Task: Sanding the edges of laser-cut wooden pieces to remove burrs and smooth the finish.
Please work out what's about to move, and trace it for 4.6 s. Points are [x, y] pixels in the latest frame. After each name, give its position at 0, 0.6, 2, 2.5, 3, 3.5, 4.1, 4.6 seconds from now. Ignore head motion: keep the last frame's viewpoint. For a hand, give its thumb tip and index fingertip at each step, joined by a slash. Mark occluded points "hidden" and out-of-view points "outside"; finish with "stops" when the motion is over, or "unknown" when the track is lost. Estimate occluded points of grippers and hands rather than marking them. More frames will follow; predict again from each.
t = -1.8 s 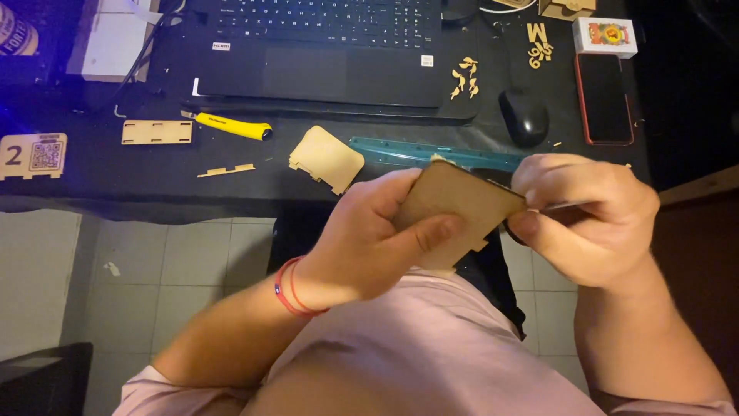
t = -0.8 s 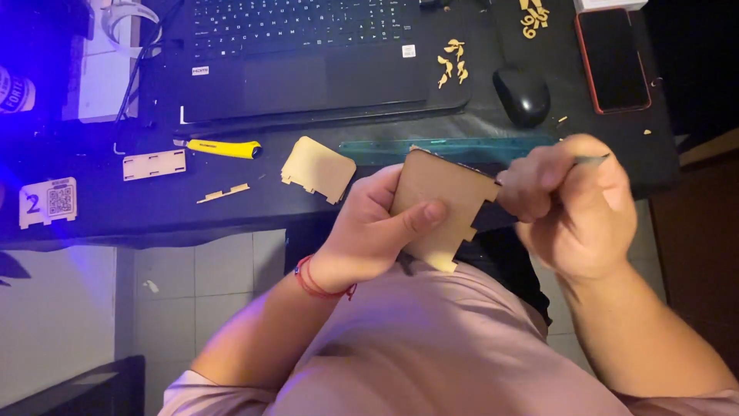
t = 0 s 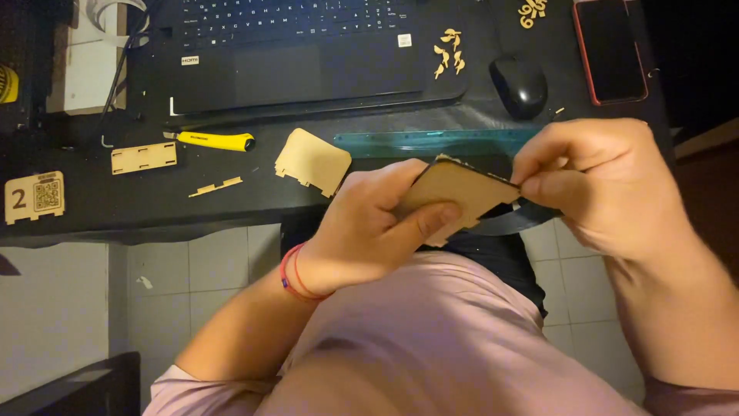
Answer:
tabbed wooden panel: [460, 196] [433, 186] [399, 175] [393, 171] stops
curled gray sandpaper strip: [522, 216] [530, 202] [506, 136] stops
left hand: [451, 207]/[441, 203] [428, 191]/[433, 171] [403, 176]/[403, 172] [399, 170]/[396, 165] [396, 170]/[392, 166] [398, 168]/[391, 167] [397, 167]/[392, 162] [398, 167]/[396, 162]
right hand: [529, 187]/[516, 186] [530, 111]/[530, 135] [580, 51]/outside [643, 47]/[661, 21] [616, 91]/[644, 35] [640, 77]/[653, 33] [629, 85]/[647, 35] [618, 87]/[656, 18]

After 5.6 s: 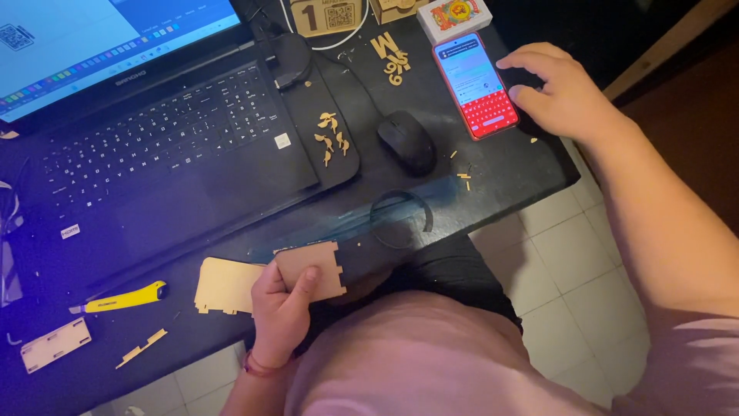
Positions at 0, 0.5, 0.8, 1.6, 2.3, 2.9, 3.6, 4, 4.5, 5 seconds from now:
right hand: [516, 91]/[499, 65] [510, 118]/[493, 102] [494, 143]/[492, 102] [492, 130]/[496, 96] [491, 127]/[499, 99] [485, 134]/[492, 102] [482, 141]/[489, 115] [497, 134]/[504, 112] [482, 122]/[492, 96] [480, 143]/[488, 110]

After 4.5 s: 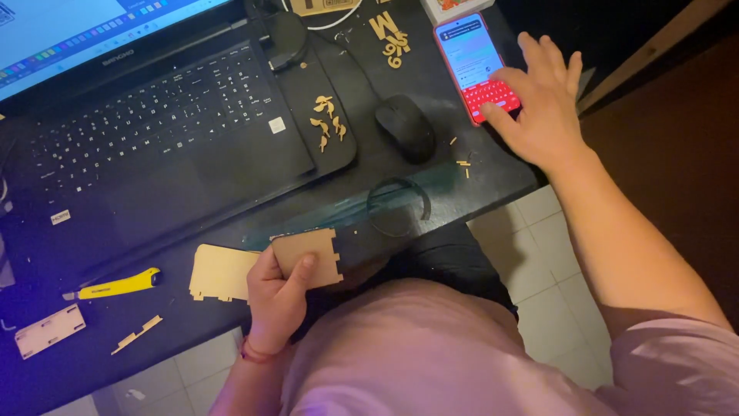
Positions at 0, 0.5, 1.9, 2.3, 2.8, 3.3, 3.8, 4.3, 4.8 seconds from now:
tabbed wooden panel: [306, 259] [306, 259] [306, 258] [306, 257] [306, 258] [309, 258] [292, 261] [315, 296] [372, 290]
curled gray sandpaper strip: [409, 181] [409, 181] [409, 181] [409, 181] [409, 181] [409, 181] [390, 179] [406, 173] [413, 184]
left hand: [311, 256]/[307, 247] [311, 256]/[308, 245] [310, 256]/[308, 249] [310, 255]/[307, 247] [311, 254]/[311, 246] [309, 258]/[308, 239] [286, 262]/[291, 242] [310, 316]/[318, 299] [369, 304]/[370, 282]
right hand: [483, 106]/[494, 79] [481, 129]/[489, 94] [485, 114]/[502, 75] [485, 112]/[500, 78] [484, 100]/[517, 53] [448, 75]/[496, 26] [380, 239]/[387, 203] [389, 248]/[361, 216] [441, 259]/[382, 248]

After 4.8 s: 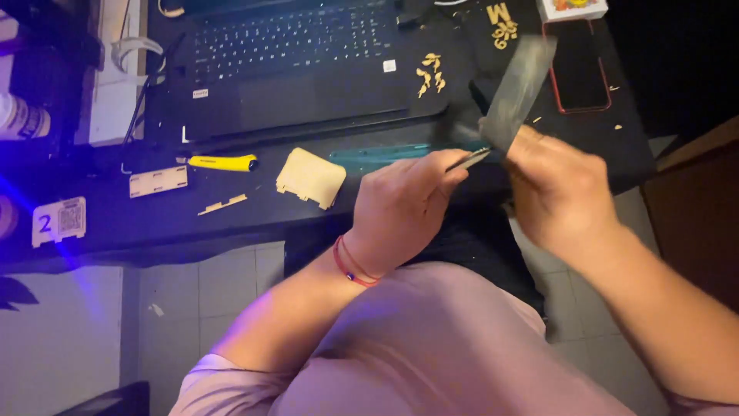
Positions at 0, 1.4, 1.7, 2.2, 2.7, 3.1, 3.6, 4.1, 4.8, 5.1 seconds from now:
tabbed wooden panel: [464, 162] [557, 175] [585, 180] [581, 191] [577, 180] [570, 187] [579, 181] [618, 185] [600, 204] [673, 212]
curled gray sandpaper strip: [510, 106] [597, 129] [629, 147] [624, 126] [640, 140] [669, 146] [649, 190] outside outside outside
left hand: [458, 172]/[464, 155] [550, 185]/[523, 194] [561, 200]/[580, 152] [556, 199]/[581, 178] [553, 184]/[572, 167] [544, 191]/[562, 174] [554, 186]/[572, 171] [557, 200]/[601, 199] [544, 215]/[573, 206] [601, 233]/[640, 226]
right hand: [524, 159]/[481, 131] [578, 183]/[603, 215] [601, 179]/[601, 200] [625, 174]/[585, 146] [631, 172]/[595, 156] [646, 173]/[624, 162] [617, 196]/[606, 173] [640, 189]/[627, 187] [673, 190]/[691, 172] [665, 194]/[675, 175]

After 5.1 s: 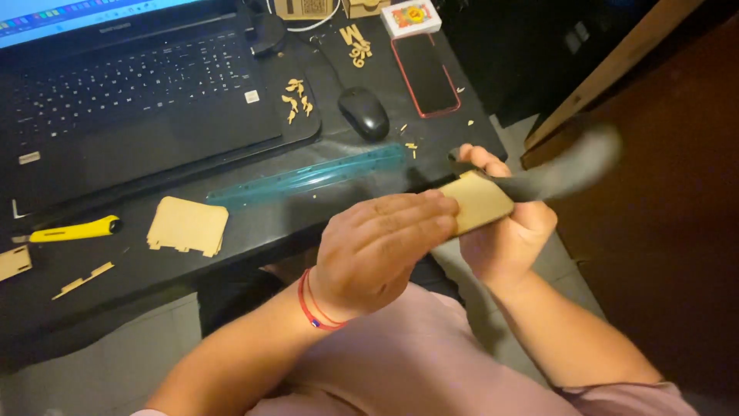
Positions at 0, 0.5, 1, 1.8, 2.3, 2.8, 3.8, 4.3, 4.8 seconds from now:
tabbed wooden panel: [468, 205] [476, 227] [478, 235] outside outside [717, 315] [604, 316] [579, 319] [489, 204]
curled gray sandpaper strip: [554, 177] [611, 137] [577, 190] outside [735, 313] outside [657, 197] [659, 163] outside
left hand: [420, 235]/[450, 222] [449, 270]/[459, 256] [456, 284]/[470, 266] outside outside [658, 348]/[693, 351] [572, 358]/[583, 362] [536, 365]/[563, 375] [460, 216]/[439, 162]
right hand: [486, 183]/[488, 165] [537, 145]/[556, 124] [515, 177]/[510, 168] outside outside/[709, 370] [716, 209]/[735, 195] [659, 235]/[647, 246] [647, 216]/[637, 216] [638, 246]/[670, 251]

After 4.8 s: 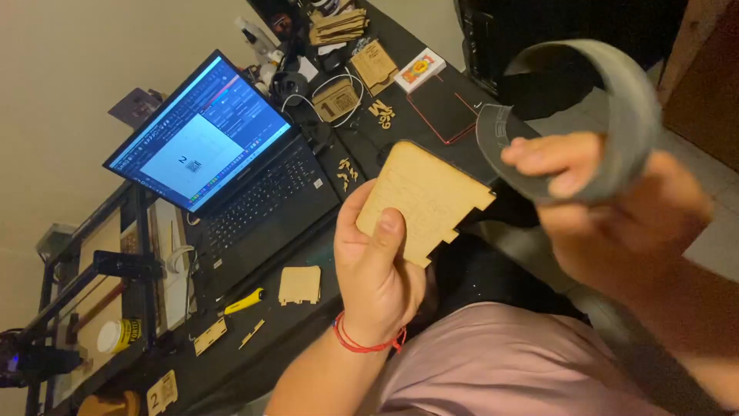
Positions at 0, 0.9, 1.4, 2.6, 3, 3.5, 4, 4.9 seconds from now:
tabbed wooden panel: [424, 201] [419, 198] [417, 198] [433, 202] [417, 205] [415, 230] [427, 231] [423, 233]
curled gray sandpaper strip: [629, 133] [575, 146] [582, 144] [512, 141] [483, 157] [452, 173] [482, 149] [431, 205]
left hand: [389, 218]/[378, 185] [388, 218]/[376, 189] [390, 214]/[376, 187] [420, 213]/[401, 163] [424, 215]/[420, 199] [431, 235]/[428, 234] [426, 241]/[435, 216] [423, 245]/[422, 249]
right hand: [545, 193]/[566, 188] [524, 179]/[522, 195] [525, 177]/[515, 191] [498, 193]/[514, 170] [473, 183]/[475, 179] [450, 206]/[441, 215] [454, 195]/[452, 205] [483, 232]/[462, 224]

